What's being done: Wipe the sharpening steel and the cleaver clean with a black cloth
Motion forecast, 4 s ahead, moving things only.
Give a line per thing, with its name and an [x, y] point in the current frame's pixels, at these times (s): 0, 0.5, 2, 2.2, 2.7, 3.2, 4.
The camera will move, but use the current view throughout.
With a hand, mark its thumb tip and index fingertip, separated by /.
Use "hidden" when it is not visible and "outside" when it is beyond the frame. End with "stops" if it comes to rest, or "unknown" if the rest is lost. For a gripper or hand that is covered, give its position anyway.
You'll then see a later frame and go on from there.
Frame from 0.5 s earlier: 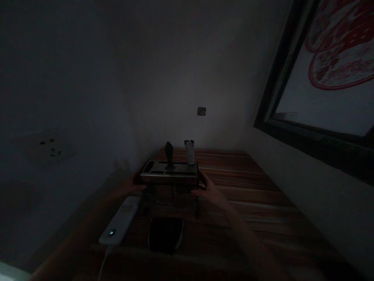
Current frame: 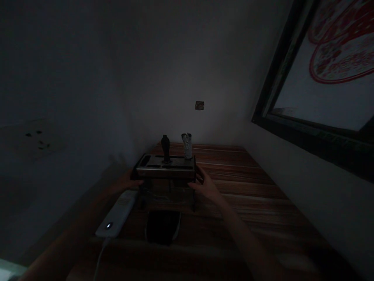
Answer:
metal knife rack with black frame: [165, 183] [175, 177] [217, 177] [217, 177] [218, 179] stops
sharpening steel with black handle: [167, 158] [176, 153] [220, 155] stops
right hand: [189, 185]/[195, 163] [197, 180]/[201, 160] [241, 180]/[238, 165] [240, 180]/[238, 166] [244, 183]/[245, 169] [250, 207]/[249, 206] [174, 222]/[174, 210]

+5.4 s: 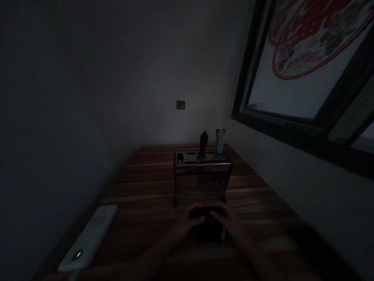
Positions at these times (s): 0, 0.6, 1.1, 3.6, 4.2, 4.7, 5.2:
black cloth with white edging: [207, 222] [206, 225] [205, 224] [195, 211] [184, 208] [187, 211] [190, 213]
sharpening steel with black handle: [202, 154] [202, 154] hidden hidden [194, 196] [185, 203] [189, 201]
left hand: [205, 218]/[202, 213] [203, 216]/[204, 208] [202, 215]/[204, 212] [190, 205]/[192, 200] [174, 201]/[180, 196] [175, 207]/[182, 202] unknown
right hand: [211, 211]/[214, 210] [227, 166]/[224, 164] unknown

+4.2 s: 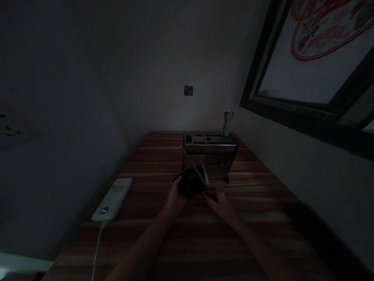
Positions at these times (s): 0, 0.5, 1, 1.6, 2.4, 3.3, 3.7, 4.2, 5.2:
black cloth with white edging: [191, 181] [194, 184] [196, 185] [199, 187] [198, 186] [171, 170] [161, 167] [180, 176] [198, 188]
sharpening steel with black handle: [199, 175] [191, 179] [195, 178] [189, 180] [189, 177] [186, 185] [186, 184] [190, 185] [188, 182]
right hand: [204, 195]/[209, 203] [201, 201]/[206, 209] [199, 202]/[207, 215] [199, 207]/[202, 211] [200, 205]/[199, 207] [197, 203]/[201, 210] [202, 201]/[203, 203] [201, 201]/[203, 203] [204, 201]/[203, 201]

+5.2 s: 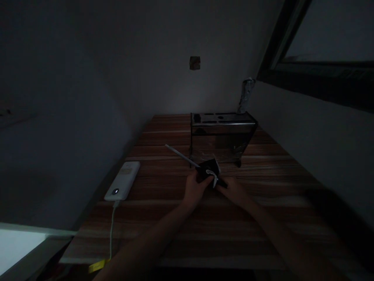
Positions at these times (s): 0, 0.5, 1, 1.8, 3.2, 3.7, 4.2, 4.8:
black cloth with white edging: [208, 172] [203, 166] [172, 151] [180, 156] [207, 172] [200, 166] [179, 155] [168, 152]
left hand: [212, 176]/[208, 171] [204, 170]/[202, 166] [170, 152]/[170, 148] [181, 157]/[180, 153] [211, 177]/[206, 170] [203, 169]/[200, 165] [179, 156]/[179, 154] [167, 153]/[166, 149]

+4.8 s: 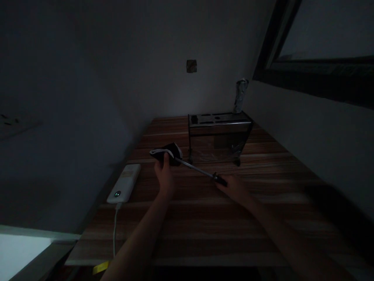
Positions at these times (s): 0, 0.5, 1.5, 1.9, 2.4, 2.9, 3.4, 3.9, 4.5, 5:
black cloth with white edging: [167, 154] [184, 161] [208, 172] [207, 171] [196, 164] [175, 154] [168, 153] [179, 157] [203, 171] [206, 172]
left hand: [166, 154]/[166, 150] [185, 161]/[184, 157] [213, 177]/[209, 172] [211, 175]/[208, 170] [198, 165]/[196, 161] [174, 154]/[174, 151] [167, 153]/[167, 150] [180, 158]/[180, 154] [207, 173]/[204, 169] [211, 176]/[207, 170]

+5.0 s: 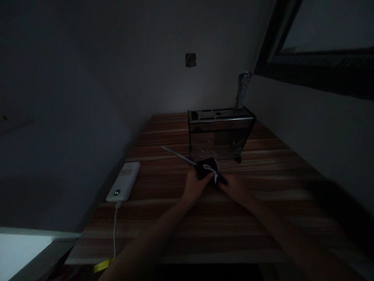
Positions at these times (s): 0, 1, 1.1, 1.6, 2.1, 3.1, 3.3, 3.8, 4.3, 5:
black cloth with white edging: [207, 169] [186, 156] [182, 155] [165, 150] [167, 151] [205, 170] [207, 171] [207, 170] [203, 165] [180, 154]
left hand: [212, 173]/[208, 168] [187, 157]/[185, 155] [182, 155]/[181, 153] [164, 150]/[165, 148] [166, 151]/[166, 147] [209, 171]/[205, 166] [213, 175]/[209, 169] [212, 174]/[209, 168] [206, 168]/[204, 165] [180, 155]/[180, 152]

